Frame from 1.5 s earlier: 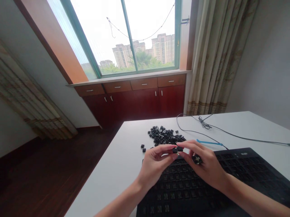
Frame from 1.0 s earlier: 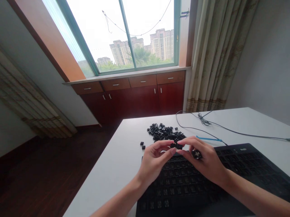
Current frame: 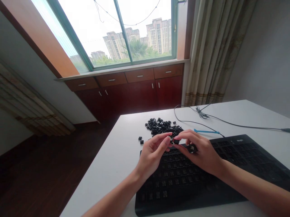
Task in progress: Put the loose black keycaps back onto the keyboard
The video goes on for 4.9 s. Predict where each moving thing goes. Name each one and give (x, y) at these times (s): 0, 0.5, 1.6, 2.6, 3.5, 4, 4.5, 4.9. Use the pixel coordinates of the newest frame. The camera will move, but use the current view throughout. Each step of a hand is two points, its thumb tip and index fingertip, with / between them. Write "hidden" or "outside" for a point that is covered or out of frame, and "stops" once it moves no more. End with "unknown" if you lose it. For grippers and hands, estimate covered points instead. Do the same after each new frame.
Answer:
black keycap: (176, 142) (178, 140) (173, 149) (213, 187) (207, 185) stops
black keycap: (171, 139) (172, 141) (171, 141) (173, 143) stops
small black tool with metal tips: (192, 148) (193, 148) (187, 161) (252, 216) (246, 211) (247, 211) (246, 204) (246, 209)
left hand: (171, 139)/(173, 134) (170, 139)/(173, 136) (169, 139)/(171, 136) (173, 143)/(175, 140) (174, 145)/(177, 141) stops
right hand: (174, 148)/(174, 138) (181, 144)/(177, 139) (179, 161)/(177, 156) (229, 199)/(219, 193) (234, 193)/(215, 190) (232, 194)/(215, 191) (227, 193)/(218, 192) (233, 195)/(215, 192)

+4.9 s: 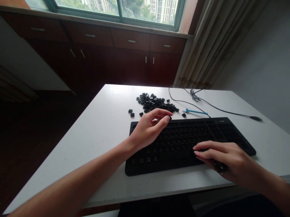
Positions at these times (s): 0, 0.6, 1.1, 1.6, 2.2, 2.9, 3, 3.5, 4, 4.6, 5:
small black tool with metal tips: (220, 166) (218, 167) (246, 158) (233, 158) (222, 158) (198, 126) (188, 121) (188, 124) stops
right hand: (210, 158)/(198, 156) (212, 157)/(199, 158) (217, 152)/(226, 159) unknown

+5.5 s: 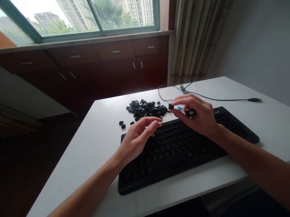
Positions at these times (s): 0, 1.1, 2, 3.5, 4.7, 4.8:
black keycap: (171, 106) (201, 142) (209, 144) (215, 138) (207, 139) (200, 142)
small black tool with metal tips: (190, 113) (224, 147) (237, 156) (241, 148) (237, 151) (226, 152)
left hand: (157, 124)/(162, 121) (160, 126)/(163, 127) (160, 127)/(163, 128) (160, 127)/(163, 128) (122, 106)/(124, 112) (122, 106)/(124, 112)
right hand: (173, 113)/(172, 107) (209, 147)/(202, 143) (223, 151)/(214, 147) (225, 144)/(217, 136) (220, 146)/(212, 143) (213, 148)/(205, 147)

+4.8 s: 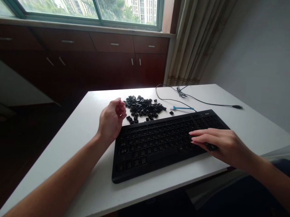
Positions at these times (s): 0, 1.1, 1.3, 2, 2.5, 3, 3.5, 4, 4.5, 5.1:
small black tool with metal tips: (212, 147) (208, 144) (208, 142) (231, 123) (263, 125) (236, 124) (216, 129) (208, 150) (211, 148) (176, 109)
right hand: (201, 144)/(195, 142) (196, 145)/(190, 142) (196, 144)/(189, 141) (218, 107)/(232, 132) (215, 116)/(230, 143) (204, 113)/(218, 137) (196, 128)/(202, 134) (197, 146)/(189, 142) (198, 143)/(190, 141) (169, 113)/(174, 112)

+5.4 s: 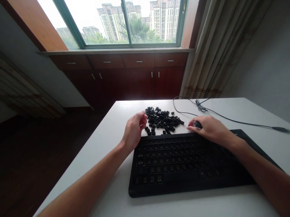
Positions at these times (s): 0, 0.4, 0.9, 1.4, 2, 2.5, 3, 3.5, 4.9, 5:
black keycap: (188, 127) (184, 122) (177, 137) (176, 136) (176, 135) (176, 134) (177, 135) (188, 120) (197, 119) (197, 120)
small black tool with metal tips: (198, 125) (196, 127) (197, 147) (196, 147) (194, 144) (194, 141) (192, 141) (206, 129) (207, 120) (207, 121)
left hand: (145, 112)/(146, 118) (152, 116)/(154, 124) (179, 146)/(178, 135) (178, 141)/(178, 135) (175, 137)/(177, 133) (174, 134)/(177, 131) (175, 137)/(176, 131) (173, 133)/(174, 129) stops
right hand: (188, 128)/(190, 127) (186, 127)/(183, 121) (183, 142)/(180, 135) (183, 141)/(179, 138) (181, 140)/(176, 134) (180, 140)/(178, 134) (180, 140)/(178, 133) (191, 126)/(190, 120) (199, 121)/(197, 118) (198, 121)/(196, 119)

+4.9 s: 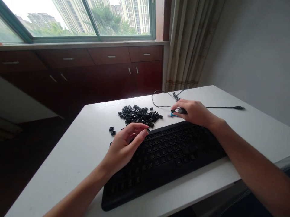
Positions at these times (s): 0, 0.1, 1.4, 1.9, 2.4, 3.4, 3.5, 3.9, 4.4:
black keycap: (173, 112) (172, 112) (174, 108) (189, 114) (195, 126) (194, 127) (194, 127) (194, 127) hidden
small black tool with metal tips: (181, 111) (181, 112) (184, 107) (201, 110) (204, 118) (204, 118) (204, 118) (204, 117) (230, 114)
right hand: (175, 113)/(173, 110) (174, 113)/(172, 111) (175, 111)/(173, 108) (191, 120)/(189, 115) (199, 130)/(194, 126) (198, 130)/(195, 126) (198, 131)/(195, 126) (199, 131)/(193, 123) (214, 104)/(231, 122)

